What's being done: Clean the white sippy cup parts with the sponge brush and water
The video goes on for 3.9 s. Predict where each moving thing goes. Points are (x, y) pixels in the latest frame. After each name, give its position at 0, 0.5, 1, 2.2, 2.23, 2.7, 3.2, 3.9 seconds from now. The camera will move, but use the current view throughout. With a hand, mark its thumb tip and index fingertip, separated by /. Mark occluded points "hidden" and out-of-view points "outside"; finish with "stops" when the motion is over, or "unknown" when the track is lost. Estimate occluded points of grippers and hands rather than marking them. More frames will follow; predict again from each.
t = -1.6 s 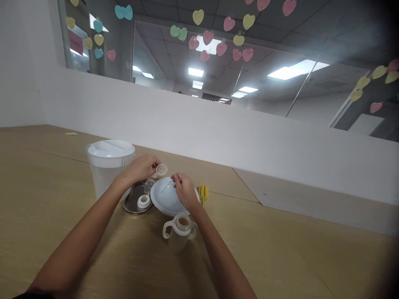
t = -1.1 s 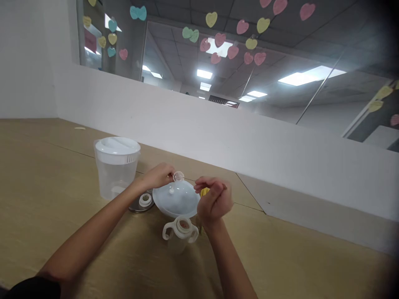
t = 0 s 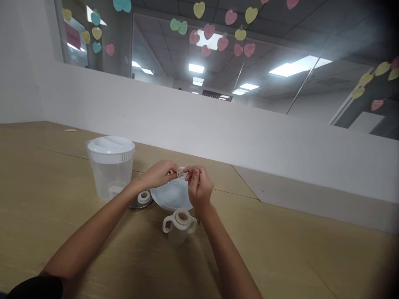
thin wire straw brush: (185, 173) (194, 167) (228, 166) (192, 171) (192, 171) (195, 169) (185, 172) (205, 166)
weighted straw with round disc: (180, 173) (188, 172) (180, 167) (178, 171) (178, 171) (179, 171) (181, 173) (190, 173)
left hand: (181, 174)/(179, 181) (186, 175)/(184, 180) (178, 167)/(178, 168) (178, 171)/(177, 175) (178, 171)/(177, 176) (179, 170)/(180, 174) (181, 173)/(184, 176) (187, 177)/(188, 178)
right hand: (194, 169)/(185, 172) (207, 159)/(197, 161) (284, 164)/(251, 164) (224, 168)/(211, 169) (224, 167)/(212, 169) (228, 166)/(215, 168) (200, 167)/(191, 171) (226, 155)/(215, 160)

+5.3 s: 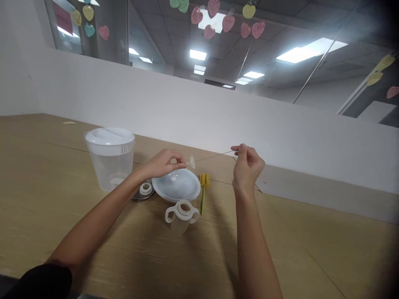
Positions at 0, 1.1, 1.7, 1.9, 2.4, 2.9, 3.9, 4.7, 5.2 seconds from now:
thin wire straw brush: (213, 156) (205, 167) (186, 177) (186, 180) hidden hidden (170, 184) stops
weighted straw with round disc: (190, 163) (177, 180) (184, 169) (189, 164) (197, 179) (197, 179) (182, 209) stops
white screw collar ring: (146, 189) (146, 189) (146, 189) (146, 189) (146, 189) (146, 189) (144, 189) (192, 172) (193, 173)
left hand: (186, 165)/(184, 168) (171, 177)/(171, 181) (182, 170)/(181, 175) (186, 166)/(185, 172) (190, 185)/(190, 189) (189, 186)/(189, 190) (144, 185)/(150, 180) (181, 165)/(185, 169) (182, 167)/(186, 170)
right hand: (244, 143)/(231, 149) (214, 155)/(210, 159) (202, 172)/(201, 173) (202, 168)/(202, 173) (185, 181)/(187, 161) (188, 180)/(186, 164) (184, 198)/(179, 180) (179, 178)/(177, 156) (182, 176)/(179, 154)

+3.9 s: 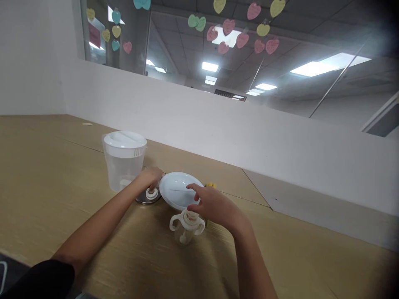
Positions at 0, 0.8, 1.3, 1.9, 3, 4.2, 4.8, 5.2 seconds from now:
white screw collar ring: (152, 194) (205, 183) (207, 183) (212, 182) (191, 217) stops
clear silicone spout: hidden (200, 181) (203, 181) (205, 178) (192, 208) hidden hidden (193, 207)
left hand: (152, 190)/(158, 185) (192, 174)/(195, 178) (194, 176)/(197, 179) (197, 184)/(200, 163) (188, 231)/(183, 200) (191, 230)/(184, 191) (160, 183)/(158, 167) (157, 188)/(162, 180)
right hand: (191, 207)/(187, 189) (188, 187)/(187, 164) (192, 184)/(190, 163) (199, 181)/(204, 178) (198, 210)/(190, 209) (189, 209)/(187, 189) (181, 202)/(192, 177) (187, 197)/(193, 179)

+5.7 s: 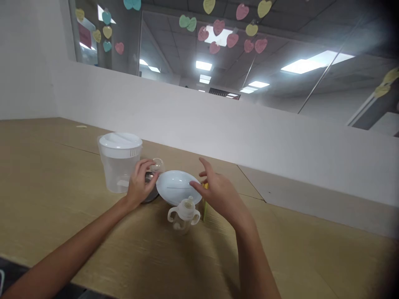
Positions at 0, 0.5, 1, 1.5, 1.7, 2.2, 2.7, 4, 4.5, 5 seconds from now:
clear dome cap: (156, 167) (188, 195) (188, 202) (186, 204) (186, 203) (186, 202) (186, 204) (190, 202) stops
left hand: (158, 173)/(156, 165) (183, 217)/(180, 187) (185, 223)/(185, 199) stops
right hand: (192, 183)/(196, 159) (191, 206)/(180, 187) (193, 215)/(184, 199) (191, 216)/(183, 200) (191, 217)/(183, 200) (191, 217)/(183, 198) (189, 218)/(182, 198) (196, 213)/(192, 188) (185, 209)/(184, 197) (186, 208)/(185, 197)

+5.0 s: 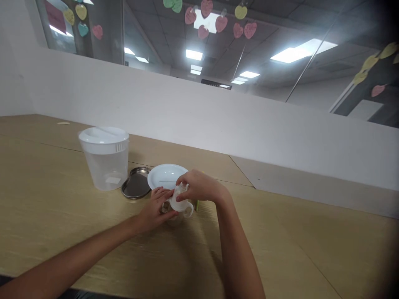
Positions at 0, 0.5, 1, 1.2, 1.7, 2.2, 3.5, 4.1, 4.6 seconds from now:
weighted straw with round disc: hidden hidden hidden hidden hidden hidden (177, 203) (178, 200) (178, 195)
white screw collar ring: (179, 203) (179, 203) (179, 203) (179, 203) (179, 203) (174, 203) (193, 168) hidden hidden
clear silicone spout: (180, 194) (180, 194) (180, 194) (180, 194) (180, 194) hidden (197, 162) hidden hidden
clear dome cap: (181, 193) (181, 190) (185, 175) (181, 181) hidden hidden hidden hidden hidden
left hand: (176, 211)/(178, 193) (177, 213)/(178, 197) (178, 213)/(179, 195) (178, 213)/(178, 195) (177, 212)/(176, 194) (177, 212)/(176, 197) (170, 201)/(173, 186) (172, 203)/(175, 190) (172, 203)/(175, 190)
right hand: (177, 200)/(176, 188) (178, 195)/(179, 184) (186, 180)/(185, 172) (177, 184)/(176, 180) (170, 180)/(176, 187) (179, 205)/(172, 197) (200, 161)/(196, 161) (177, 197)/(175, 188) (180, 202)/(176, 192)

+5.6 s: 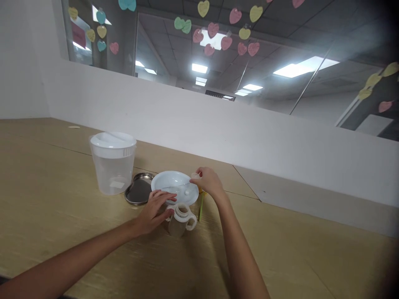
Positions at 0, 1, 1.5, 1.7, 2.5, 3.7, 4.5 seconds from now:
clear silicone spout: hidden (170, 181) (166, 182) (166, 183) (167, 186) (169, 182) (183, 191)
left hand: (173, 209)/(177, 197) (167, 200)/(167, 182) (160, 195)/(160, 179) (161, 196)/(160, 179) (163, 196)/(163, 180) (163, 190)/(163, 177) (148, 177)/(140, 162)
right hand: (191, 181)/(196, 176) (173, 185)/(168, 175) (159, 188)/(160, 181) (163, 188)/(161, 183) (169, 185)/(171, 180) (163, 185)/(163, 179) (189, 192)/(185, 188)

